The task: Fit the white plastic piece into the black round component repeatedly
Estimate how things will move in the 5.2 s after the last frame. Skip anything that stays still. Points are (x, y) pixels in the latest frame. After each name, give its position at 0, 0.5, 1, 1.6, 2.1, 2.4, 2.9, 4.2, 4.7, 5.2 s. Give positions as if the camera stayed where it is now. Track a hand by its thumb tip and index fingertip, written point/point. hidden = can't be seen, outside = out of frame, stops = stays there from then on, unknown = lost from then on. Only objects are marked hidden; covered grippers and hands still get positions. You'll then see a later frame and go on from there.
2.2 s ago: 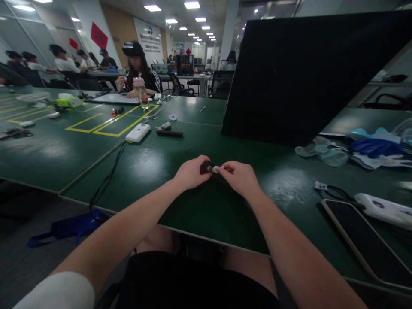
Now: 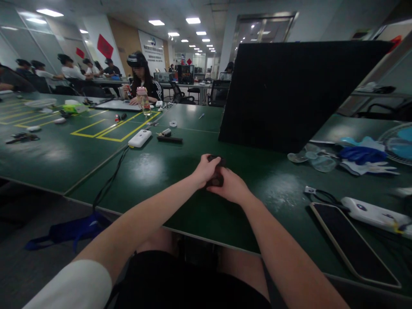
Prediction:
black round component: (216, 171) (201, 159) (209, 170) (207, 169) (207, 170) (208, 172) (206, 172) (206, 172) (151, 161) (144, 151)
white plastic piece with stem: (191, 170) (216, 173) (222, 172) (228, 171) (224, 169) (224, 184) (225, 173) (216, 174) (155, 161) (235, 183)
small white plastic disc: (201, 178) (224, 184) (214, 174) (209, 168) (208, 170) (210, 173) (207, 173) (209, 173) (181, 170) (156, 167)
left hand: (218, 156)/(212, 155) (203, 161)/(201, 153) (211, 179)/(213, 165) (207, 173)/(208, 160) (206, 173)/(208, 163) (209, 178)/(209, 166) (207, 176)/(206, 165) (208, 178)/(209, 167) (150, 166)/(158, 156) (147, 151)/(139, 146)
right hand: (209, 188)/(213, 172) (222, 186)/(223, 183) (216, 173)/(214, 170) (225, 172)/(226, 165) (221, 170)/(221, 167) (217, 171)/(218, 173) (222, 175)/(224, 175) (237, 156)/(233, 178) (229, 158)/(229, 178) (222, 165)/(227, 182)

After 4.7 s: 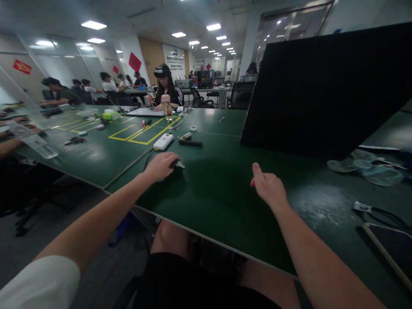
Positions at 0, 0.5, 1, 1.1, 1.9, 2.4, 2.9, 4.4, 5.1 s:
black round component: (173, 164) (167, 154) (233, 174) (238, 173) (228, 175) (231, 180) (229, 176) stops
white plastic piece with stem: (180, 165) (263, 192) (263, 192) (263, 192) (263, 192) (263, 192) (263, 192) (237, 172) (237, 178)
small white plastic disc: (201, 174) (177, 170) (198, 173) (203, 173) (241, 178) (232, 180) (230, 177) stops
left hand: (172, 169)/(180, 159) (170, 154)/(163, 149) (228, 161)/(221, 159) (236, 161)/(230, 160) (230, 180)/(231, 168) (232, 184)/(233, 171) (230, 180)/(229, 168) (227, 178)/(227, 167) (230, 180)/(231, 170)
right hand: (254, 164)/(252, 185) (245, 171)/(250, 189) (229, 186)/(240, 171) (232, 185)/(241, 173) (242, 178)/(242, 177) (253, 171)/(258, 172) (252, 192)/(253, 180) (243, 176)/(239, 174) (240, 179)/(236, 179)

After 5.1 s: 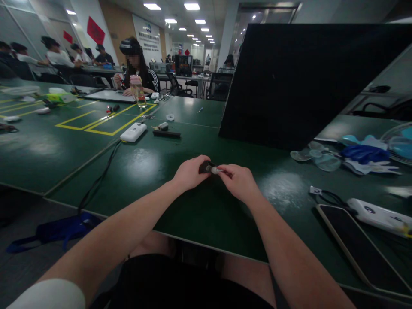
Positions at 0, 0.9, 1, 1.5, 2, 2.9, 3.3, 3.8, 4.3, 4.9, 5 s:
black round component: (206, 168) (167, 159) (153, 160) (128, 148) (195, 158) (200, 164) (206, 173) (205, 171) (206, 172) (200, 166) (200, 165)
white plastic piece with stem: (216, 171) (176, 161) (161, 162) (225, 175) (225, 175) (225, 175) (225, 175) (225, 175) (225, 175) (224, 180) (229, 179)
small white plastic disc: (209, 168) hidden hidden hidden hidden (222, 179) (213, 172) (210, 171) (211, 173) (200, 167) (200, 166)
left hand: (209, 173)/(210, 162) (169, 165)/(170, 153) (154, 165)/(160, 154) (134, 152)/(129, 141) (197, 156)/(194, 151) (201, 169)/(204, 155) (210, 180)/(213, 166) (209, 179)/(211, 165) (210, 180)/(209, 166) (201, 170)/(199, 158) (200, 170)/(199, 157)
right hand: (219, 172)/(215, 171) (232, 158)/(231, 178) (227, 160)/(229, 179) (221, 166)/(226, 182) (207, 190)/(213, 174) (221, 178)/(223, 177) (215, 174)/(212, 173) (214, 172)/(214, 170) (214, 175)/(218, 174) (219, 182)/(219, 175) (222, 181)/(222, 178)

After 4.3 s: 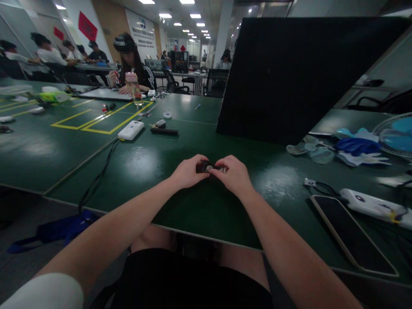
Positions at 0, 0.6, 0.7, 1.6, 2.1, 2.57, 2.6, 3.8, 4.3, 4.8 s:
black round component: (204, 167) (198, 161) (198, 161) (204, 167) (204, 167) (202, 166) (201, 165) (164, 148) (210, 163) (196, 156)
white plastic piece with stem: (223, 170) (222, 174) (227, 174) (215, 168) (213, 170) (213, 168) (212, 168) (164, 159) hidden hidden
small white plastic disc: (209, 168) (198, 162) (198, 161) (206, 169) (206, 168) (205, 167) (205, 167) hidden (220, 174) (223, 186)
left hand: (208, 175)/(207, 161) (199, 165)/(197, 154) (198, 165)/(196, 153) (206, 175)/(206, 163) (207, 175)/(207, 162) (206, 173)/(205, 161) (204, 172)/(204, 160) (168, 147)/(163, 141) (208, 151)/(208, 152) (198, 161)/(197, 148)
right hand: (212, 170)/(215, 168) (216, 177)/(216, 170) (220, 176)/(220, 173) (217, 164)/(217, 165) (214, 165)/(222, 178) (225, 154)/(229, 173) (227, 153)/(230, 173) (213, 169)/(219, 174) (213, 178)/(215, 171) (220, 181)/(221, 173)

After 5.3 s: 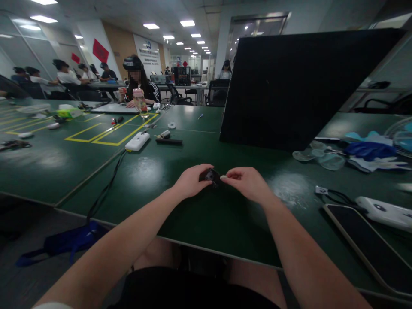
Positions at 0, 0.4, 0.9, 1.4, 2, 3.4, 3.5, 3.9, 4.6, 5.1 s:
black round component: (210, 177) (211, 179) (211, 178) (206, 175) (208, 176) (202, 174) (194, 171) (145, 168) (171, 156) (216, 169)
white plastic piece with stem: hidden hidden hidden (231, 180) (226, 171) (214, 177) (203, 173) (148, 169) hidden hidden
small white plastic disc: (223, 178) (214, 177) (214, 178) (208, 175) (210, 176) (205, 175) (196, 172) hidden hidden (217, 182)
left hand: (211, 181)/(214, 167) (214, 185)/(217, 170) (213, 184)/(214, 169) (208, 179)/(207, 165) (211, 181)/(209, 168) (205, 180)/(205, 168) (194, 177)/(193, 164) (141, 173)/(152, 162) (172, 156)/(168, 150) (214, 165)/(211, 159)
right hand: (223, 180)/(224, 181) (221, 177)/(219, 177) (225, 173)/(228, 176) (227, 183)/(229, 180) (225, 170)/(224, 172) (239, 160)/(237, 183) (240, 160)/(237, 182) (232, 163)/(233, 183) (220, 177)/(225, 180) (220, 185)/(222, 179)

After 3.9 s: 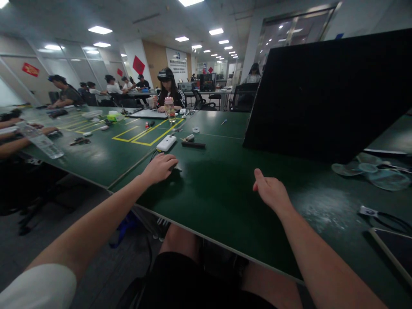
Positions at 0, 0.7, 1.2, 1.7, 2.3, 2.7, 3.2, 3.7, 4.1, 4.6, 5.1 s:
black round component: (173, 167) (195, 158) (238, 174) (222, 170) (228, 178) (230, 182) (229, 180) (227, 179) (228, 178) (229, 180) (177, 168)
white plastic piece with stem: (178, 168) hidden hidden (252, 184) (252, 184) (252, 184) (259, 178) (246, 180) (241, 180) (240, 182) (186, 170)
small white plastic disc: hidden hidden (238, 188) (237, 187) (237, 182) (235, 183) (231, 179) (228, 178) (230, 179) (233, 180) (200, 177)
left hand: (170, 171)/(179, 163) (196, 159)/(192, 154) (236, 170)/(233, 165) (222, 174)/(223, 162) (230, 183)/(231, 170) (234, 188)/(237, 175) (230, 183)/(230, 172) (227, 181)/(228, 170) (229, 184)/(232, 171) (231, 186)/(233, 175) (180, 174)/(183, 162)
right hand: (256, 170)/(255, 190) (242, 183)/(247, 186) (241, 190)/(244, 185) (241, 183)/(244, 182) (239, 182)/(240, 184) (240, 183)/(238, 183) (255, 183)/(255, 172) (243, 184)/(242, 174) (242, 184)/(241, 179) (244, 173)/(249, 191) (262, 167)/(259, 187)

